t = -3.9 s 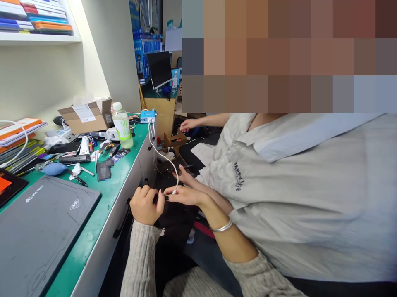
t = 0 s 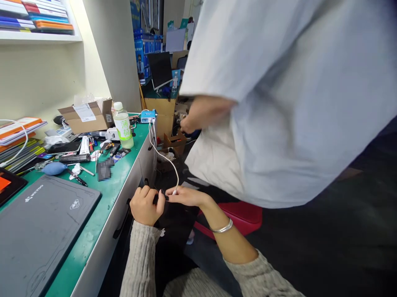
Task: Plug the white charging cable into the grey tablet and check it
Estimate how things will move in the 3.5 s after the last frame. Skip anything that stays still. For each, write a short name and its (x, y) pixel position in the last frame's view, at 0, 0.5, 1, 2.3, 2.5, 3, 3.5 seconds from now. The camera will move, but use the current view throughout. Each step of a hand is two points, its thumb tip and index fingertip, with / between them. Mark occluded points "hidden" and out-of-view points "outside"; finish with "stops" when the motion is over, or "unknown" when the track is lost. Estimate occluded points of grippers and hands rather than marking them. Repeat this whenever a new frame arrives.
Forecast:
grey tablet: (171, 233) (171, 233) (169, 232) (168, 234) (169, 234) (173, 237) (191, 230)
left hand: (160, 191)/(157, 196) (159, 191)/(158, 196) (160, 191)/(158, 196) (158, 192)/(156, 198) (157, 193)/(155, 198) (155, 195)/(155, 199) (169, 190)/(171, 195)
right hand: (166, 198)/(174, 202) (166, 199)/(174, 202) (167, 199)/(174, 202) (165, 200)/(174, 205) (164, 201)/(173, 207) (163, 206)/(176, 212) (178, 201)/(195, 209)

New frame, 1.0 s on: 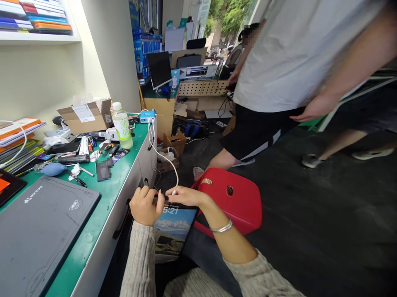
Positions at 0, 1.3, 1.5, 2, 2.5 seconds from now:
grey tablet: (169, 233) (168, 234) (168, 234) (172, 237) (190, 230)
left hand: (159, 191)/(157, 196) (157, 192)/(156, 198) (156, 194)/(155, 199) (154, 195)/(155, 199) (168, 190)/(171, 195)
right hand: (166, 199)/(174, 203) (164, 200)/(173, 205) (163, 201)/(173, 207) (162, 207)/(176, 212) (177, 201)/(194, 209)

